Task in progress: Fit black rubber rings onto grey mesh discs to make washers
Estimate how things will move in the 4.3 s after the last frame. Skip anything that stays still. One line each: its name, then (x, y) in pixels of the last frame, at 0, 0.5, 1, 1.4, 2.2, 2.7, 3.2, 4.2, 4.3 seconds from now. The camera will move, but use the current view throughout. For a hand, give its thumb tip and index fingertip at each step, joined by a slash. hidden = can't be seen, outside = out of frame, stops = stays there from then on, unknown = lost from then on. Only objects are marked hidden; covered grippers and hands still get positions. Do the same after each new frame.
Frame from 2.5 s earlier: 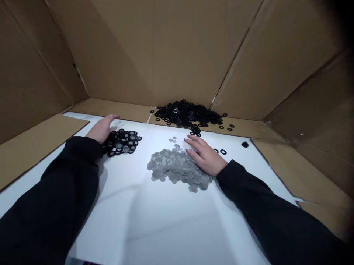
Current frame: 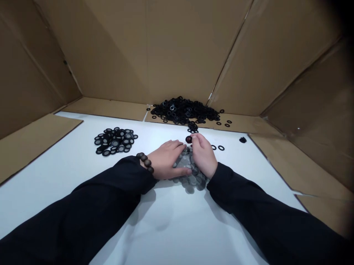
black rubber ring: (189, 139) (181, 144) (177, 144) (182, 146) (180, 146) (180, 147) (184, 148) stops
left hand: (192, 173)/(188, 149) (181, 147)/(179, 150) (180, 144)/(177, 148) (185, 145)/(181, 148) (182, 145)/(179, 146) (183, 146)/(180, 147) (186, 148)/(185, 148) (188, 153)/(185, 155) (188, 153)/(185, 155)
right hand: (192, 135)/(187, 139) (184, 141)/(180, 145) (182, 156)/(181, 158) (185, 151)/(183, 153) (186, 158)/(185, 154) (186, 151)/(182, 151) (186, 150)/(186, 151) stops

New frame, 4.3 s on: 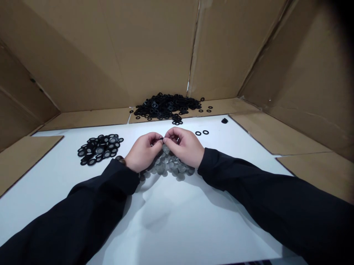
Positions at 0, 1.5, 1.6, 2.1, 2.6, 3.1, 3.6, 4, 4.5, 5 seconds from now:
left hand: (166, 141)/(165, 145) (165, 136)/(161, 143) (166, 136)/(162, 143) (165, 135)/(163, 140) (163, 134)/(163, 139) (165, 134)/(163, 138) (164, 136)/(162, 140) (166, 135)/(163, 140) (164, 134)/(163, 137) (166, 137)/(164, 140)

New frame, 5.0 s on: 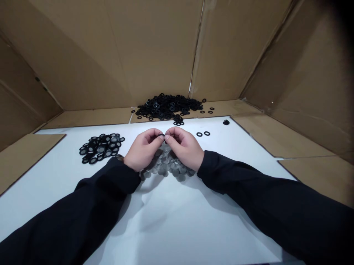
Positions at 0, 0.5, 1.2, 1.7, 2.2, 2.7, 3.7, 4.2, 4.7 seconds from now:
black rubber ring: (164, 137) (162, 135) (165, 136) (165, 137) (165, 137) (166, 140) (148, 134) (121, 135) (122, 137)
black rubber ring: (200, 134) (200, 134) (200, 134) (200, 134) (200, 134) hidden hidden (200, 132) (175, 138)
left hand: (167, 137)/(164, 140) (164, 133)/(163, 136) (168, 136)/(166, 140) (168, 137)/(165, 139) (168, 137)/(165, 139) (171, 139)/(167, 144) (150, 134)/(152, 136) (121, 135)/(127, 135) (120, 137)/(124, 138)
right hand: (165, 137)/(166, 139) (165, 138)/(165, 140) (168, 136)/(168, 139) (168, 139)/(169, 141) (167, 139)/(168, 140) (167, 144)/(165, 137) (178, 132)/(173, 127) (197, 133)/(196, 133) (176, 137)/(175, 139)

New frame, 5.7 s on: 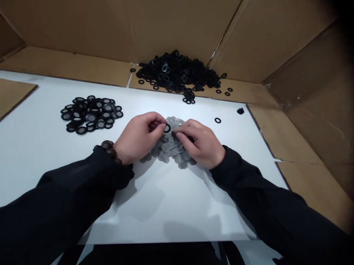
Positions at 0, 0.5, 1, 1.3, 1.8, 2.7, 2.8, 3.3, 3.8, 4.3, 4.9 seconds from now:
black rubber ring: (166, 128) (170, 130) (173, 129) (171, 127) (169, 130) (172, 128) (171, 131) (172, 125) (173, 130) (172, 124) (175, 129)
left hand: (167, 126)/(167, 129) (171, 127)/(170, 130) (173, 127)/(174, 130) (173, 129)/(172, 129) (169, 131)/(172, 133) (173, 128)/(172, 132) (173, 135)/(171, 138) (172, 124)/(170, 129) (176, 131)/(174, 136) (176, 124)/(173, 127) (176, 128)/(174, 133)
right hand: (179, 135)/(171, 135) (178, 131)/(179, 138) (177, 130)/(181, 138) (176, 129)/(178, 138) (172, 132)/(174, 131) (176, 131)/(176, 133) (175, 132)/(176, 136) (175, 130)/(176, 134) (178, 129)/(175, 132) (178, 128)/(175, 129) (178, 133)/(179, 137)

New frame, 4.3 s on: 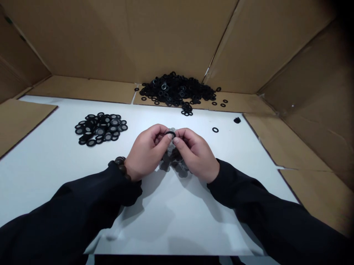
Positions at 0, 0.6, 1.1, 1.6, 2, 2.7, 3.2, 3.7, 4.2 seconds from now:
black rubber ring: (171, 135) (173, 140) (173, 142) (174, 141) (172, 140) stops
grey mesh disc: (171, 137) (173, 141) (173, 143) (175, 143) (172, 142) stops
left hand: (173, 135)/(171, 138) (174, 139)/(173, 143) (174, 143)/(173, 146) (178, 141)/(176, 146) (176, 142)/(174, 144) (176, 145)/(173, 149) stops
right hand: (176, 139)/(174, 140) (176, 143)/(177, 147) (177, 143)/(179, 148) (178, 142)/(180, 146) (176, 144)/(176, 146) (178, 143)/(179, 147) (177, 147)/(178, 150) (177, 144)/(177, 145) (179, 144)/(178, 145)

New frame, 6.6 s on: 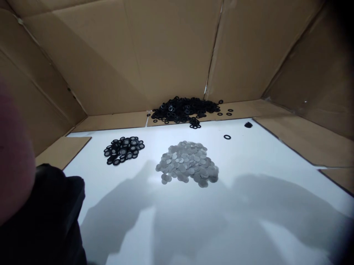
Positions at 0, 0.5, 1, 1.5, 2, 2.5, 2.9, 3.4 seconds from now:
black rubber ring: hidden hidden hidden (190, 126) (190, 126) (176, 144) (172, 143) (175, 143)
grey mesh disc: hidden hidden hidden hidden hidden hidden (178, 153) (178, 144)

